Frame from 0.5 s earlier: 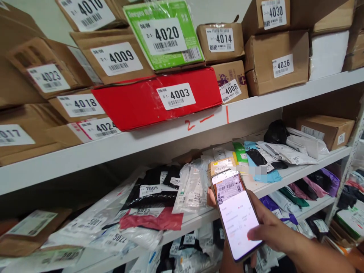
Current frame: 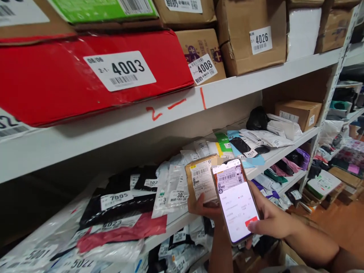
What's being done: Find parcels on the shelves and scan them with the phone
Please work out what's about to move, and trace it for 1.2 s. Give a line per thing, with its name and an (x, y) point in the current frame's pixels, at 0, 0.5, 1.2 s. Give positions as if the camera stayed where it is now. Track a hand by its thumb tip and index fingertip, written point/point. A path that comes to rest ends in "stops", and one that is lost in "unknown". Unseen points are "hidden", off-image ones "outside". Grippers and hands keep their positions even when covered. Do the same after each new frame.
smartphone: (236, 200) (274, 191) (357, 147)
right hand: (245, 232)/(236, 177) (277, 217)/(279, 172) outside/(352, 137)

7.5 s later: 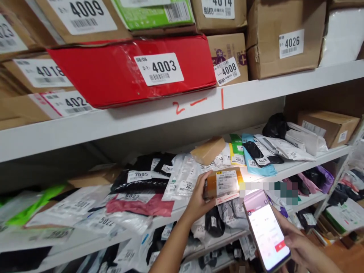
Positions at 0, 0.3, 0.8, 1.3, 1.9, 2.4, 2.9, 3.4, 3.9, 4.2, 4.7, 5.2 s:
smartphone: (266, 230) (250, 231) (246, 235) (246, 231) (244, 232) (244, 233) (244, 235) (245, 237) (244, 238) (247, 239) (251, 234) (267, 221)
small orange-taped box: (224, 184) (225, 183) (225, 182) (225, 181) (224, 182) (224, 182) (224, 181) (224, 181) (223, 181) (224, 180) (231, 177) (231, 179)
left hand: (215, 196)/(212, 172) (220, 195)/(213, 172) (220, 194)/(213, 172) (220, 195)/(212, 172) (216, 190)/(212, 173) (217, 191)/(212, 174) (219, 193)/(212, 175) (217, 192)/(211, 177) (218, 192)/(211, 177) (219, 193)/(211, 176) (226, 191)/(229, 176) (227, 189)/(231, 175)
right hand: (280, 244)/(257, 206) (268, 245)/(243, 208) (263, 240)/(240, 210) (264, 236)/(242, 205) (263, 237)/(241, 208) (262, 240)/(237, 207) (262, 244)/(236, 209) (262, 246)/(236, 209) (262, 250)/(235, 207) (265, 264)/(238, 210) (264, 247)/(245, 206) (278, 223)/(266, 196)

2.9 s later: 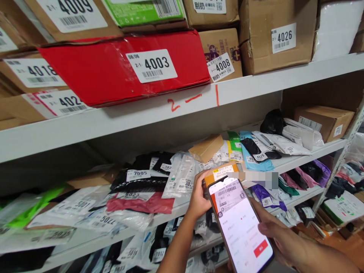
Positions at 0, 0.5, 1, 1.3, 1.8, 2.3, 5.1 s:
smartphone: (241, 225) (241, 228) (241, 228) (243, 229) (248, 226) (264, 213) (244, 215)
small orange-taped box: (222, 177) (221, 177) (221, 177) (222, 176) (229, 173) (229, 175) (224, 172)
left hand: (217, 189)/(210, 172) (216, 188)/(209, 173) (216, 188)/(209, 173) (217, 189)/(209, 173) (224, 187)/(227, 172) (225, 184)/(229, 171) (221, 187)/(221, 178)
right hand: (256, 233)/(233, 202) (257, 234)/(233, 202) (257, 238)/(232, 201) (260, 251)/(235, 203) (260, 236)/(243, 200) (274, 214)/(263, 191) (257, 216)/(237, 195)

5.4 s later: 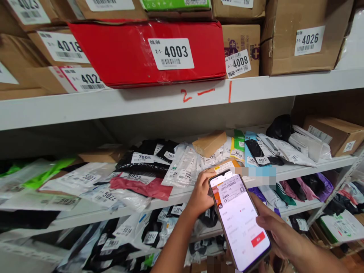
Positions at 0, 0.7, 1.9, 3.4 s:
smartphone: (239, 220) (241, 229) (240, 235) (310, 230)
small orange-taped box: (224, 171) (226, 173) (227, 175) (248, 186)
left hand: (216, 187)/(219, 178) (218, 191)/(220, 186) (217, 191)/(219, 186) (233, 198)/(233, 185)
right hand: (254, 222)/(234, 196) (257, 233)/(237, 203) (257, 249)/(234, 211) (302, 251)/(324, 219)

